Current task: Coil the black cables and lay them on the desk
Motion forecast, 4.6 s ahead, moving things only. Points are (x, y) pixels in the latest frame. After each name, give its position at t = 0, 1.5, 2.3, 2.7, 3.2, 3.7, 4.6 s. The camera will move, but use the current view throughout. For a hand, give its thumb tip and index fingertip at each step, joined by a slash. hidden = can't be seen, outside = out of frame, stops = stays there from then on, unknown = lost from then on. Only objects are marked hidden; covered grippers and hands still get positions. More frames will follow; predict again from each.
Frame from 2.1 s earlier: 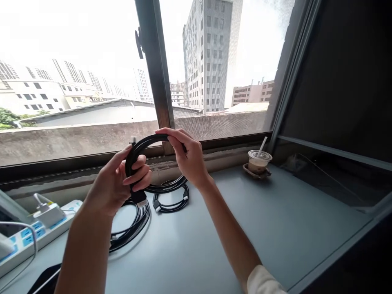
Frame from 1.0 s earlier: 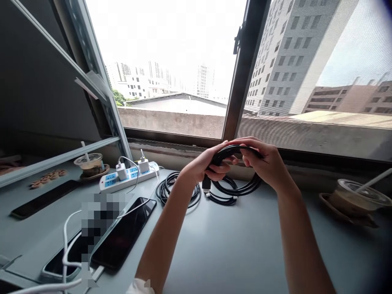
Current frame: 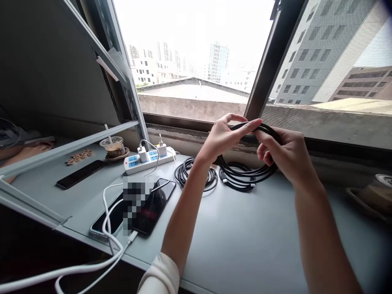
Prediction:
black HDMI cable: (248, 152) (276, 153) (240, 173) (241, 174) (245, 175) (239, 173) (239, 173)
left hand: (262, 122)/(249, 123) (272, 137)/(270, 146) (228, 167)/(229, 159) (241, 172)/(233, 161) (242, 169)/(234, 161) (229, 133)/(228, 133) (287, 167)/(304, 175)
right hand: (254, 133)/(255, 144) (278, 125)/(279, 128) (242, 161)/(242, 161) (243, 162)/(243, 163) (248, 159)/(250, 154) (302, 128)/(295, 128) (290, 129)/(298, 153)

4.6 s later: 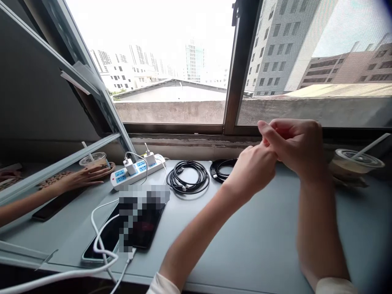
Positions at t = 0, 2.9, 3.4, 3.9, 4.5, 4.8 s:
black HDMI cable: (187, 177) (188, 178) (182, 163) (193, 130) (245, 159) (244, 152)
left hand: (264, 159)/(279, 163) (214, 179)/(205, 182) (195, 150)/(193, 157) (229, 116)/(231, 115) (260, 116)/(278, 124) (263, 116)/(273, 119)

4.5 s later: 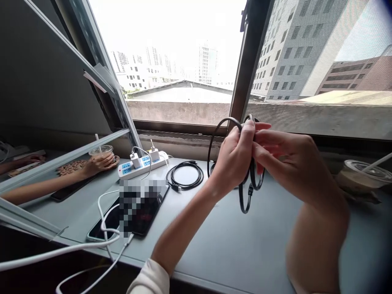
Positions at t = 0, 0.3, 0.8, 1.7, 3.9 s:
black HDMI cable: (238, 159) (238, 153) (233, 157) (243, 166) (332, 155)
left hand: (251, 120)/(270, 128) (254, 119)/(266, 124) (254, 116)/(262, 141) (267, 125)/(284, 130) (244, 157)/(236, 139)
right hand: (249, 146)/(249, 157) (255, 142)/(247, 135) (247, 148)/(245, 144) (251, 151)/(248, 148) (338, 117)/(345, 123)

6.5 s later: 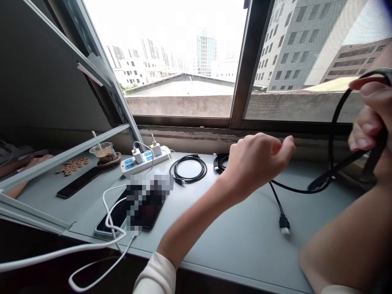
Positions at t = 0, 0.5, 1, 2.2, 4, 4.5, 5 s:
black HDMI cable: hidden hidden (321, 150) (290, 163) (273, 146) (271, 142) (281, 139)
left hand: (297, 139)/(279, 172) (283, 125)/(286, 148) (231, 118)/(252, 95) (265, 132)/(242, 137) (253, 114)/(247, 122) (207, 105)/(207, 110) (201, 107)/(197, 107)

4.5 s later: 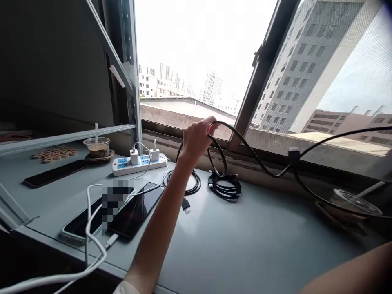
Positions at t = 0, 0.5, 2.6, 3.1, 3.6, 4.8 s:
black HDMI cable: (269, 163) (279, 162) (241, 136) (249, 137) (251, 124) (226, 125)
left hand: (220, 122)/(218, 127) (214, 123)/(209, 122) (215, 121)/(224, 136) (227, 141)/(226, 154) (233, 144)/(231, 165) (211, 118)/(210, 122)

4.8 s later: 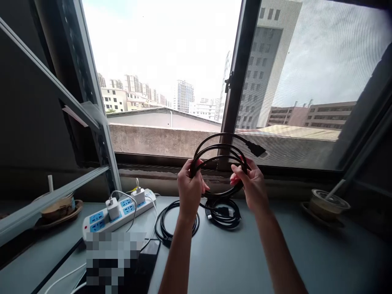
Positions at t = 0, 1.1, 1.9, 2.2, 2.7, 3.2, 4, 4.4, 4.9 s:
black HDMI cable: (220, 166) (205, 188) (205, 184) (199, 183) (199, 194) (202, 196) (213, 186) (214, 191) (218, 186)
left hand: (205, 163)/(204, 166) (188, 176)/(197, 171) (186, 172)/(192, 171) (183, 170)/(188, 169) (188, 177)/(190, 171) (195, 180)/(200, 174) (203, 168)/(202, 160) (203, 170)/(203, 160) (207, 165)/(205, 157)
right hand: (231, 166)/(235, 159) (216, 183)/(212, 190) (211, 190)/(210, 183) (210, 192)/(212, 200) (210, 184)/(211, 167) (209, 184)/(206, 172) (234, 169)/(228, 158) (230, 171)/(222, 160) (231, 171)/(226, 157)

